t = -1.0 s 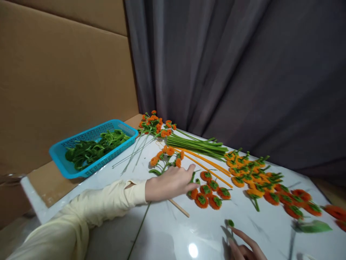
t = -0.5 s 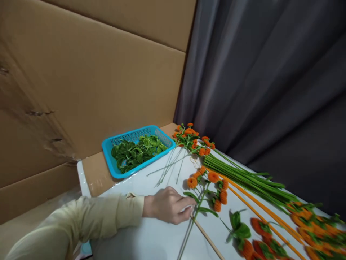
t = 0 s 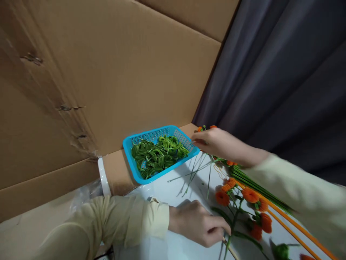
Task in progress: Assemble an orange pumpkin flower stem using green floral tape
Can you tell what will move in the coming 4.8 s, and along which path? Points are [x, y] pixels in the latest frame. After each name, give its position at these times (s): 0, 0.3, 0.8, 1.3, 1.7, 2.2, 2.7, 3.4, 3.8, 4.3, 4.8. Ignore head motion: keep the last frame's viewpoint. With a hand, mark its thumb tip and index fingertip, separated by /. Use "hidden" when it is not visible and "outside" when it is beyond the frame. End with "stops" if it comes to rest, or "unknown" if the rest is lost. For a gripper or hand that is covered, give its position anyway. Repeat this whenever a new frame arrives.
left hand: [218, 227]/[225, 228] [219, 232]/[222, 233] [219, 237]/[219, 235] [219, 236]/[219, 236] [219, 237]/[222, 236] [219, 240]/[221, 237] [218, 241]/[214, 237] [218, 240]/[215, 238] [217, 240]/[213, 238] stops
right hand: [197, 145]/[194, 148] [177, 147]/[174, 149] [180, 157]/[172, 159] [173, 149]/[174, 149] [179, 146]/[172, 141] [183, 153]/[175, 148] [172, 137]/[172, 132] [179, 152]/[177, 150] [178, 151]/[176, 150] [166, 138]/[165, 137] [164, 142]/[163, 143]

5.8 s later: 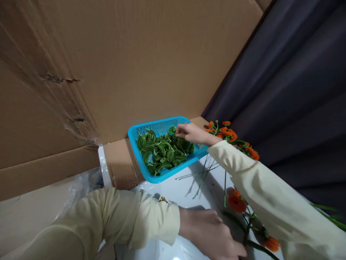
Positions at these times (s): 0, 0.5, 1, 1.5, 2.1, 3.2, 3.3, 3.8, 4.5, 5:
small green chenille leaf: hidden hidden hidden [173, 131] [172, 132] outside outside outside stops
left hand: [234, 254]/[227, 251] [234, 254]/[224, 251] [233, 259]/[231, 252] outside/[234, 252] outside/[231, 254] [241, 253]/outside [245, 255]/outside [246, 255]/[246, 255] unknown
right hand: [177, 135]/[177, 137] [185, 132]/[179, 130] [180, 137]/[174, 137] [175, 131]/[177, 131] [175, 129]/[177, 130] unknown

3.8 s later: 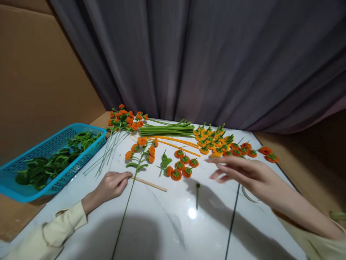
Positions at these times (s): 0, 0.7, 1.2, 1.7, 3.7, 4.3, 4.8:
green floral tape roll: [250, 165] [250, 165] [253, 166] [255, 173] [240, 179] [257, 157] [207, 214]
long dark green stem wire: [233, 220] [233, 220] [233, 220] [233, 220] [241, 237] [269, 239] [206, 245]
left hand: [126, 176]/[132, 176] [209, 216]/[213, 213] [251, 180]/[244, 182] [254, 182]/[251, 185] outside outside [192, 184]/[188, 197]
right hand: [219, 169]/[208, 164] [264, 183]/[260, 182] [262, 180]/[264, 171] [262, 169]/[260, 160] [216, 167]/[222, 173] [228, 145]/[234, 150] [186, 196]/[192, 203]

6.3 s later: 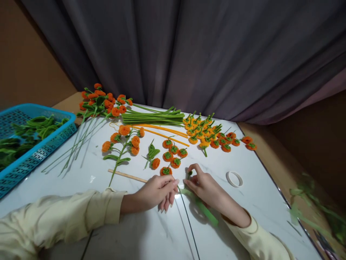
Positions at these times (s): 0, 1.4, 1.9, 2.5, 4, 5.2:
green floral tape roll: [208, 214] [186, 215] [186, 216] [187, 217] [188, 237] [189, 241]
small green bud on a short stalk: [190, 174] [180, 177] [178, 176] [176, 179] [181, 188] [181, 190]
long dark green stem wire: [189, 224] [191, 228] [192, 230] [191, 231] [195, 244] [196, 248]
left hand: [181, 180]/[174, 193] [182, 183]/[175, 194] [184, 185]/[176, 195] [185, 187]/[175, 197] [190, 201]/[179, 212] [192, 204]/[182, 206]
right hand: [187, 179]/[188, 174] [179, 178]/[179, 176] [176, 176]/[172, 174] [179, 202]/[179, 193] [188, 212]/[177, 221] [187, 218]/[179, 226]

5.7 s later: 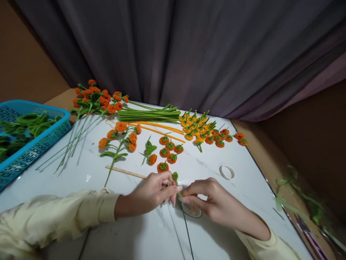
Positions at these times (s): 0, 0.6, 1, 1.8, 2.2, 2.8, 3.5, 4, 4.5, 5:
green floral tape roll: [191, 207] [188, 228] [186, 251] [182, 206] [179, 205] [179, 220] [181, 214] [180, 209] [184, 223] [185, 242]
small green bud on a short stalk: [175, 178] [179, 190] [183, 201] [183, 163] [177, 168] [178, 172] [177, 166] [176, 170] [180, 183] [179, 197]
long dark green stem wire: [187, 230] [188, 238] [188, 254] [191, 228] [187, 229] [188, 236] [186, 229] [188, 230] [198, 240] [189, 254]
left hand: [184, 189]/[174, 192] [189, 207]/[178, 206] [192, 217]/[178, 218] [185, 179]/[182, 178] [187, 187]/[176, 188] [190, 191]/[180, 201] [186, 181]/[179, 178] [182, 181]/[174, 190] [189, 194]/[177, 205] [187, 205]/[181, 217]
right hand: [180, 199]/[182, 209] [185, 215]/[177, 219] [188, 228]/[176, 232] [182, 185]/[185, 197] [178, 192]/[179, 199] [181, 196]/[174, 204] [176, 185]/[181, 194] [175, 193]/[181, 197] [186, 206]/[187, 211] [186, 223]/[181, 233]

